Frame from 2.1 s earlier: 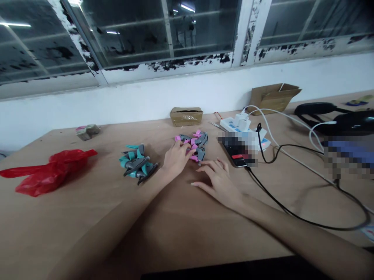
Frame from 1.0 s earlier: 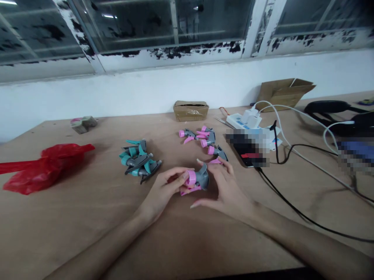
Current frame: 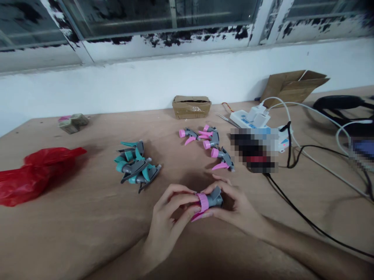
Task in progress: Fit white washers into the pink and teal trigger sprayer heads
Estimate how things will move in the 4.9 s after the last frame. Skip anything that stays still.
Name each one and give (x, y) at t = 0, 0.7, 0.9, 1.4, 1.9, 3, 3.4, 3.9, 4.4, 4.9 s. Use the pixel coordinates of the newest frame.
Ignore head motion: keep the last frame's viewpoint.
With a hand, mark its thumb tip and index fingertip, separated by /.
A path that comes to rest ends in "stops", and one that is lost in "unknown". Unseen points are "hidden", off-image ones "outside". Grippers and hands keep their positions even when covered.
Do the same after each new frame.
pink and grey trigger sprayer head: (209, 201) (212, 194) (217, 188) (215, 189) (213, 197) (214, 194) (215, 194) (219, 189) (216, 193) (216, 196)
left hand: (195, 206)/(200, 202) (203, 198)/(206, 195) (209, 195)/(212, 192) (207, 194)/(201, 191) (206, 206)/(201, 198) (198, 200)/(203, 193) (197, 201)/(204, 201) (191, 189)/(194, 193) (189, 178)/(191, 184) (195, 184)/(196, 179)
right hand: (204, 214)/(204, 198) (211, 202)/(207, 190) (216, 198)/(210, 184) (214, 202)/(209, 186) (210, 211)/(205, 195) (208, 205)/(205, 190) (207, 208)/(208, 191) (211, 196)/(212, 185) (212, 202)/(209, 182) (207, 204)/(202, 188)

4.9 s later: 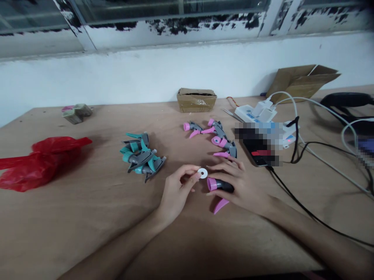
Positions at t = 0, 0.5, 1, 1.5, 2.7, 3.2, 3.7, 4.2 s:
pink and grey trigger sprayer head: (220, 187) (219, 187) (218, 188) (219, 189) (218, 193) (218, 189) (218, 191) (215, 196)
white washer: (202, 173) (211, 184) (212, 186) (212, 188) hidden (213, 185) (213, 189) hidden
left hand: (200, 175)/(200, 171) (207, 183)/(209, 182) (209, 187)/(211, 187) (210, 190)/(211, 187) (211, 194)/(210, 191) (208, 184)/(209, 188) (214, 188)/(213, 185) (214, 196)/(211, 192)
right hand: (211, 194)/(206, 179) (214, 198)/(209, 180) (213, 200)/(210, 181) (214, 199)/(210, 181) (213, 202)/(209, 185) (212, 196)/(211, 179) (215, 198)/(211, 183) (211, 205)/(208, 187)

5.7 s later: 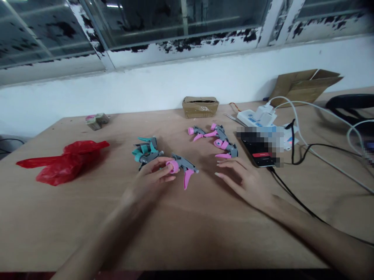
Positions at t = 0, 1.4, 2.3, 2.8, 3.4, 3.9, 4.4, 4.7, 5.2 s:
pink and grey trigger sprayer head: (183, 166) (211, 149) (211, 149) (211, 149) (197, 152) (200, 164) (203, 171) (205, 171) (193, 139)
pink and grey trigger sprayer head: (197, 131) (197, 131) (197, 131) (197, 131) (197, 131) (197, 131) (201, 128) (212, 131) (222, 147)
pink and grey trigger sprayer head: (227, 148) (236, 155) (236, 160) (232, 175) (221, 199) stops
pink and grey trigger sprayer head: (217, 128) (217, 128) (219, 125) (198, 174) (187, 188) stops
pink and grey trigger sprayer head: (221, 135) (221, 135) (218, 131) (195, 187) (181, 206) (178, 203) stops
left hand: (174, 166)/(175, 163) (209, 140)/(203, 130) (223, 130)/(218, 121) (202, 189)/(197, 171) (203, 223)/(198, 181) (200, 196)/(197, 173) (194, 187)/(193, 169) (202, 172)/(197, 165) (194, 140)/(187, 140)
right hand: (222, 175)/(219, 168) (231, 158)/(228, 156) (231, 159)/(227, 159) (225, 172)/(225, 174) (189, 149)/(191, 130) (196, 168)/(195, 157) (198, 136)/(193, 127) (209, 138)/(203, 130) (220, 157)/(211, 148)

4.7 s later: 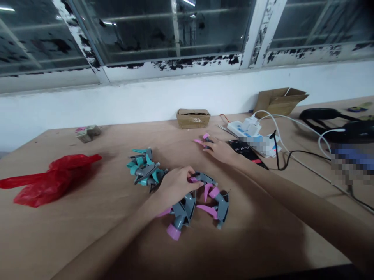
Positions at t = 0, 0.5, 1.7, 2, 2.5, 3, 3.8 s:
pink and grey trigger sprayer head: (203, 181) (189, 150) (200, 151) stops
pink and grey trigger sprayer head: (206, 142) (217, 156) (212, 175) (212, 177) (212, 175) (212, 179) (209, 183)
pink and grey trigger sprayer head: (219, 205) (219, 205) (219, 205) (219, 205) (219, 205) (219, 205) (220, 220)
pink and grey trigger sprayer head: (178, 216) (178, 216) (178, 216) (178, 216) (178, 216) (178, 216) (186, 227)
left hand: (200, 183)/(194, 176) (191, 151)/(183, 151) (192, 160)/(194, 156) (187, 173)/(189, 174) (189, 177)/(193, 181) stops
right hand: (205, 149)/(198, 141) (216, 167)/(207, 158) (211, 186)/(206, 170) (212, 187)/(206, 170) (213, 187)/(208, 173) (213, 188)/(208, 175) (214, 242)/(199, 191)

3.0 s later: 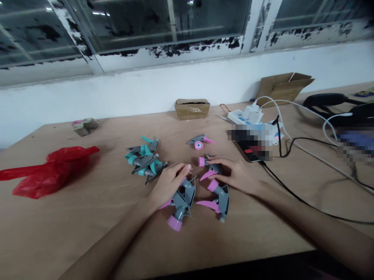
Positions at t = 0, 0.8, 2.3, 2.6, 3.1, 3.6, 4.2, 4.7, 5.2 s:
pink and grey trigger sprayer head: (199, 142) (199, 142) (199, 135) (190, 133) (201, 133) (195, 135) stops
pink and grey trigger sprayer head: (210, 166) (207, 170) (214, 143) hidden hidden hidden hidden hidden hidden
pink and grey trigger sprayer head: (220, 199) (219, 205) (224, 149) (219, 144) (221, 140) (219, 139) (224, 149) stops
pink and grey trigger sprayer head: (188, 191) (188, 191) (200, 148) (197, 144) (205, 141) (210, 137) stops
pink and grey trigger sprayer head: (178, 208) (184, 212) (201, 158) (199, 154) (206, 149) (210, 152) (198, 177) (200, 171) (203, 170)
left hand: (189, 167)/(193, 173) (188, 166)/(192, 170) (200, 130)/(197, 126) (189, 128)/(185, 124) (203, 129)/(201, 128) (191, 168)/(194, 168) (200, 186)/(196, 173) (197, 191)/(201, 177) (203, 194)/(205, 173)
right hand: (212, 176)/(207, 163) (213, 227)/(197, 178) (197, 166)/(197, 148) (196, 160)/(196, 143) (198, 158)/(201, 135) (204, 152)/(199, 150) (196, 193)/(194, 170) (202, 181)/(201, 172) (203, 179)/(203, 173)

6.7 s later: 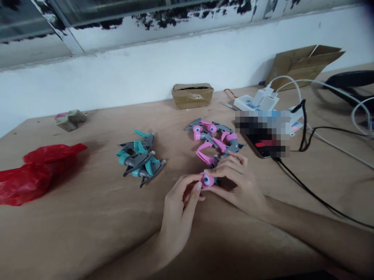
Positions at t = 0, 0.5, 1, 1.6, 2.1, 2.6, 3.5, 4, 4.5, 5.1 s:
pink and grey trigger sprayer head: (207, 179) (206, 177) (201, 183) (208, 187) (209, 185) (208, 188) (210, 192) (211, 190) (213, 187) (205, 181)
left hand: (200, 187)/(206, 179) (203, 190)/(200, 175) (199, 188)/(202, 179) (205, 193)/(213, 182) (204, 192)/(216, 180) (209, 196)/(216, 181) (212, 201)/(218, 191) (212, 202)/(220, 193) (211, 196)/(217, 189) (205, 189)/(213, 180)
right hand: (208, 184)/(207, 178) (208, 187)/(204, 173) (212, 196)/(201, 175) (213, 199)/(206, 181) (216, 200)/(207, 180) (214, 199)/(206, 178) (221, 200)/(208, 187) (223, 198)/(210, 184) (226, 199)/(209, 187) (218, 186)/(222, 187)

